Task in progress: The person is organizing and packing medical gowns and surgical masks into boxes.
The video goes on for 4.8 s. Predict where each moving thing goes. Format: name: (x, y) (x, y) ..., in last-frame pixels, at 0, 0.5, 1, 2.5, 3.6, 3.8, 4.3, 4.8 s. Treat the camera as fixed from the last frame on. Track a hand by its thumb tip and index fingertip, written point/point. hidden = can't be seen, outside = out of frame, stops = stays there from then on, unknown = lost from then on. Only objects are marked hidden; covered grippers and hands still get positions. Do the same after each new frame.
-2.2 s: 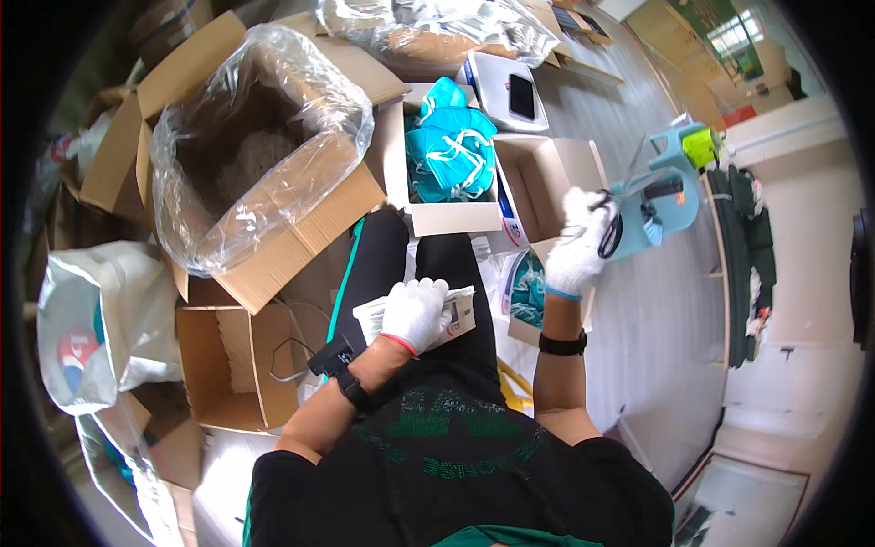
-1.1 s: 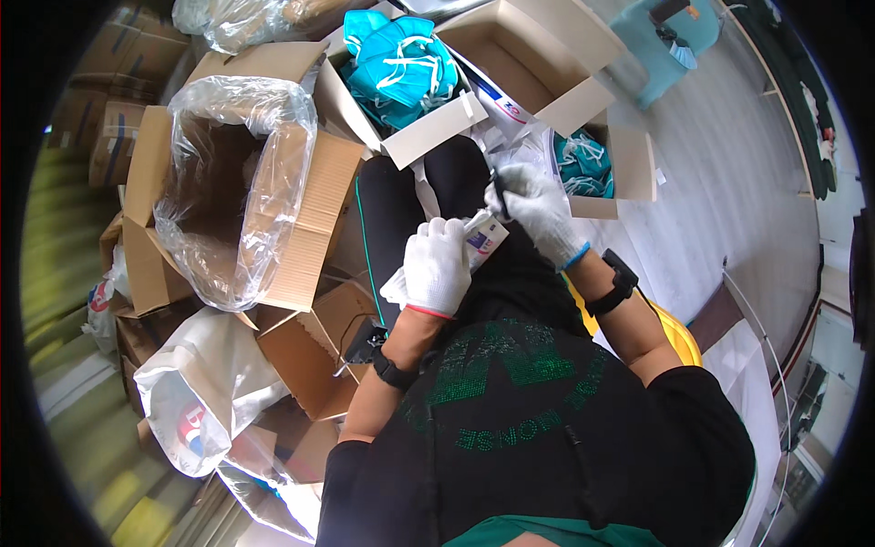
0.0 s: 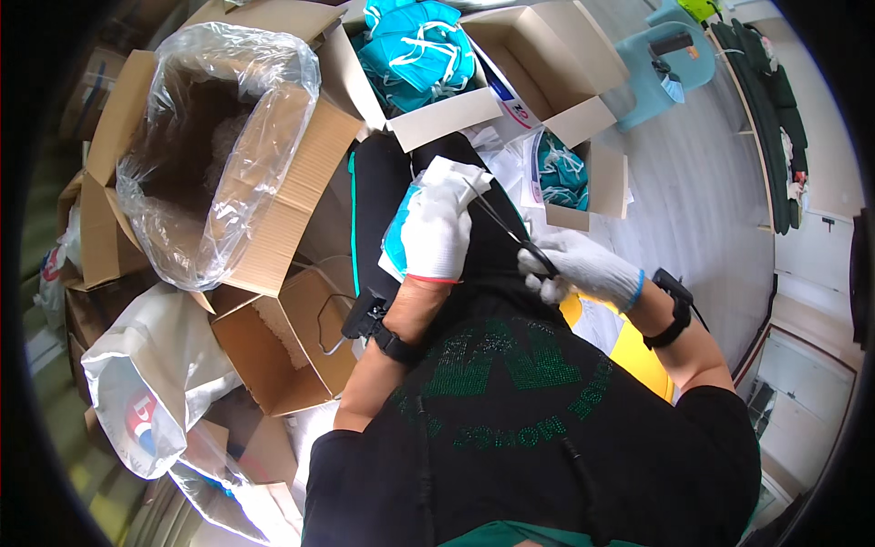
black-handled scissors: (517, 239) (511, 240) (525, 223) hidden hidden hidden hidden hidden
stack of white mask packets: (435, 212) (438, 215) (399, 219) (501, 242) (442, 60) (433, 52) (458, 42) (458, 14)
left hand: (462, 210)/(454, 200) (471, 221)/(467, 219) (387, 195)/(381, 194) (524, 195)/(512, 202) (377, 45)/(384, 36) (385, 49)/(380, 34) (410, 53)/(414, 68) (391, 71)/(396, 85)
right hand: (522, 256)/(535, 272) (513, 254)/(526, 272) (542, 250)/(535, 241) (501, 158)/(500, 161) (541, 50)/(473, 65) (489, 62)/(484, 36) (499, 4)/(493, 9) outside

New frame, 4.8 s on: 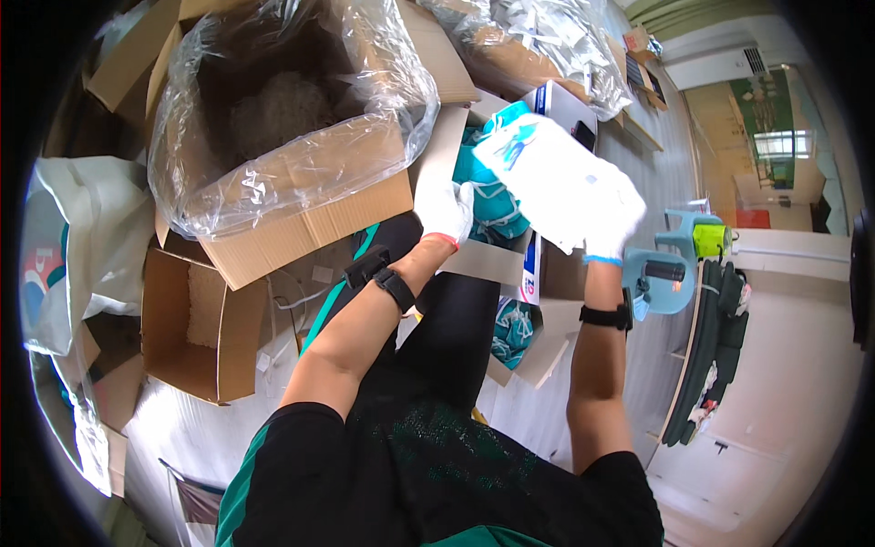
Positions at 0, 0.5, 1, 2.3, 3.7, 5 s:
stack of white mask packets: (547, 175) (561, 195) (602, 195) (515, 196) (563, 49) hidden
open box of teal masks: (485, 189) (492, 187) (497, 171) stops
left hand: (466, 178)/(458, 190) (480, 188)/(466, 199) (523, 177)/(519, 185) (514, 208)/(509, 198) (439, 259)/(441, 256) (439, 209)/(427, 187)
right hand: (606, 175)/(599, 166) (623, 182)/(616, 179) (672, 208)/(641, 198) (553, 244)/(547, 229) (581, 78)/(570, 81) (494, 232)/(496, 229)

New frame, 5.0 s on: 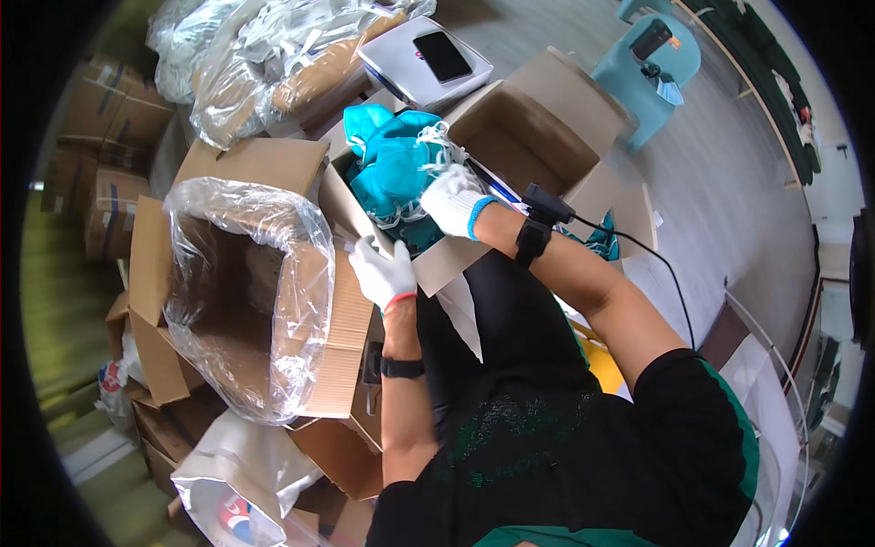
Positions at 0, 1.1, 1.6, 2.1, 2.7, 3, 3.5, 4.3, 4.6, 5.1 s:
black-handled scissors: hidden (568, 218) (724, 305) (664, 318) (614, 312) (599, 297) (571, 307) (570, 302) (569, 296) (568, 291)
open box of teal masks: (398, 178) (456, 208) (710, 240) (655, 246) (627, 234) stops
left hand: (398, 243)/(374, 241) (394, 300)/(384, 318) (608, 235)/(604, 235) (587, 233)/(582, 232) (582, 245)/(578, 234) (485, 243)/(483, 233) (456, 208)/(412, 208) (450, 196)/(432, 180) (448, 195)/(432, 182) (439, 199)/(399, 190)
right hand: (451, 210)/(452, 204) (569, 222)/(554, 243) (734, 296)/(719, 297) (670, 306)/(654, 307) (609, 306)/(600, 308) (590, 299)/(582, 293) (561, 308)/(554, 305) (560, 306)/(552, 301) stops

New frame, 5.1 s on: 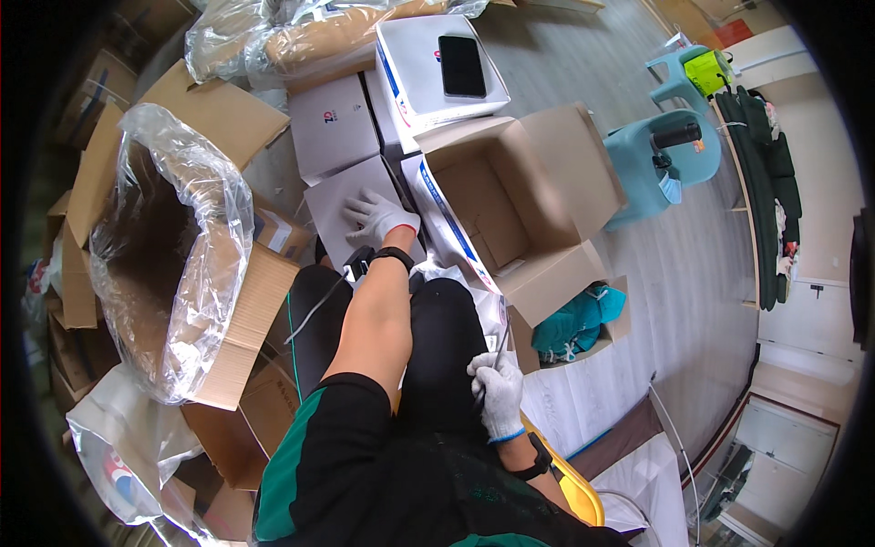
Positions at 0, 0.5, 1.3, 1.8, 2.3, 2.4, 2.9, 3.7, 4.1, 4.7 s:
black-handled scissors: (495, 366) (495, 362) hidden hidden (416, 266) (412, 268) (436, 252) (454, 391) (445, 403) (449, 363)
white lidded box with logo: (358, 212) (376, 226) (362, 225) (368, 223) (380, 230) (374, 227) (370, 221) (348, 260) stops
stack of white mask packets: hidden (378, 234) (378, 234) (378, 234) (376, 244) (371, 244) (368, 244) (357, 355) (360, 406) (370, 361)
left hand: (397, 215)/(359, 190) (337, 213)/(321, 176) (333, 249)/(306, 216) (340, 224)/(302, 214) (324, 249)/(347, 251) (323, 249)/(336, 257) (337, 259)/(338, 258) (291, 356)/(295, 321) (337, 398)/(343, 375) (406, 414)/(363, 365)
right hand: (481, 372)/(475, 363) (482, 360)/(475, 356) (391, 246)/(399, 238) (403, 233)/(422, 228) (397, 233)/(417, 228) (390, 238)/(404, 226) (414, 255)/(421, 249) (434, 344)/(409, 333) (405, 386)/(407, 389) (417, 346)/(421, 355)

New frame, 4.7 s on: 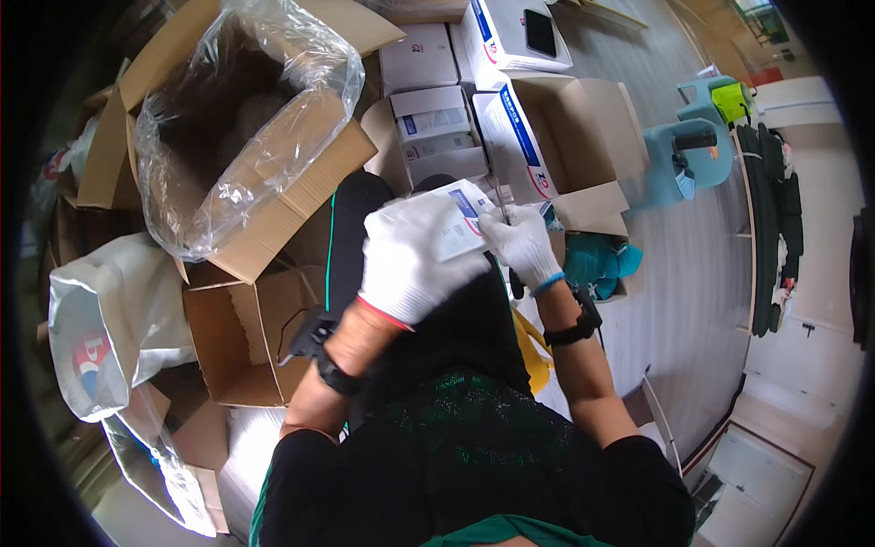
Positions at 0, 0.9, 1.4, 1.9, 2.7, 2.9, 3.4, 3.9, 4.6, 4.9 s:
black-handled scissors: (509, 239) (498, 308) (478, 322) (467, 335) (505, 274) (501, 278) (503, 270) (502, 265) (487, 199) (452, 160)
stack of white mask packets: (440, 222) (448, 193) (440, 195) (444, 196) (445, 229) (448, 226) (449, 224) (467, 220) (408, 230) (398, 225)
left hand: (475, 264)/(453, 198) (445, 210)/(438, 188) (443, 208)/(419, 200) (444, 209)/(439, 185) (461, 248)/(459, 244) (457, 248)/(455, 247) (463, 251)/(462, 250) (466, 243)/(468, 239) (410, 231)/(404, 219) (405, 223)/(396, 218)
right hand: (484, 216)/(483, 231) (485, 320)/(484, 324) (486, 331)/(459, 323) (480, 357)/(466, 328) (500, 286)/(499, 291) (495, 295)/(496, 292) (494, 287)/(496, 284) (497, 281)/(497, 274) (483, 205)/(492, 189) (460, 165)/(459, 156)

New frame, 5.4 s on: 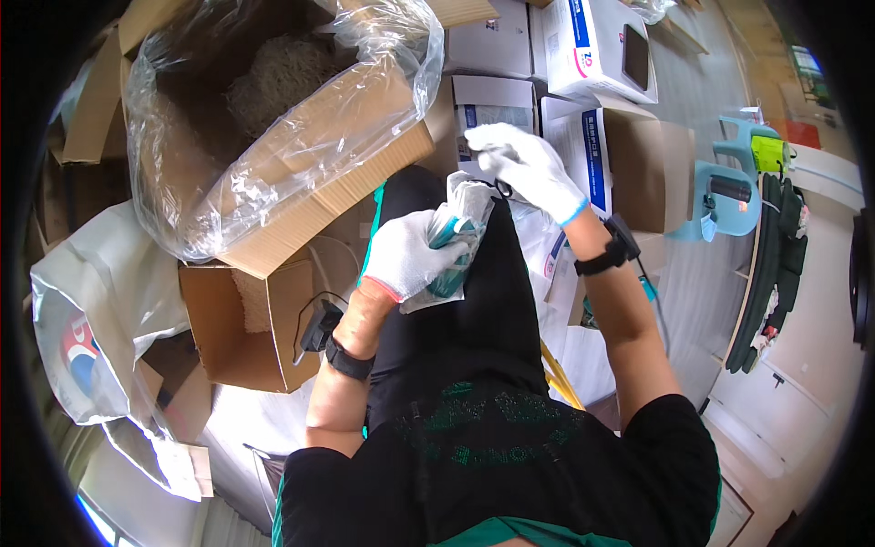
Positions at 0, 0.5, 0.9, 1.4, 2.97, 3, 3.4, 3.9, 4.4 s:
stack of white mask packets: (451, 243) (477, 306) (500, 337) (480, 293) (485, 315) (488, 316) (482, 330) (498, 265) (484, 324)
left hand: (464, 245)/(448, 235) (495, 268)/(489, 250) (521, 294)/(506, 297) (520, 247)/(501, 247) (494, 288)/(480, 270) (499, 287)/(484, 267) (510, 304)/(490, 288) (552, 384)/(552, 375) (519, 314)/(507, 309)
right hand: (481, 167)/(474, 137) (506, 246)/(499, 242) (523, 261)/(517, 261) (529, 252)/(520, 247) (513, 272)/(507, 268) (517, 273)/(509, 271) (522, 278)/(517, 275) (556, 239)/(553, 244) (527, 296)/(524, 280)

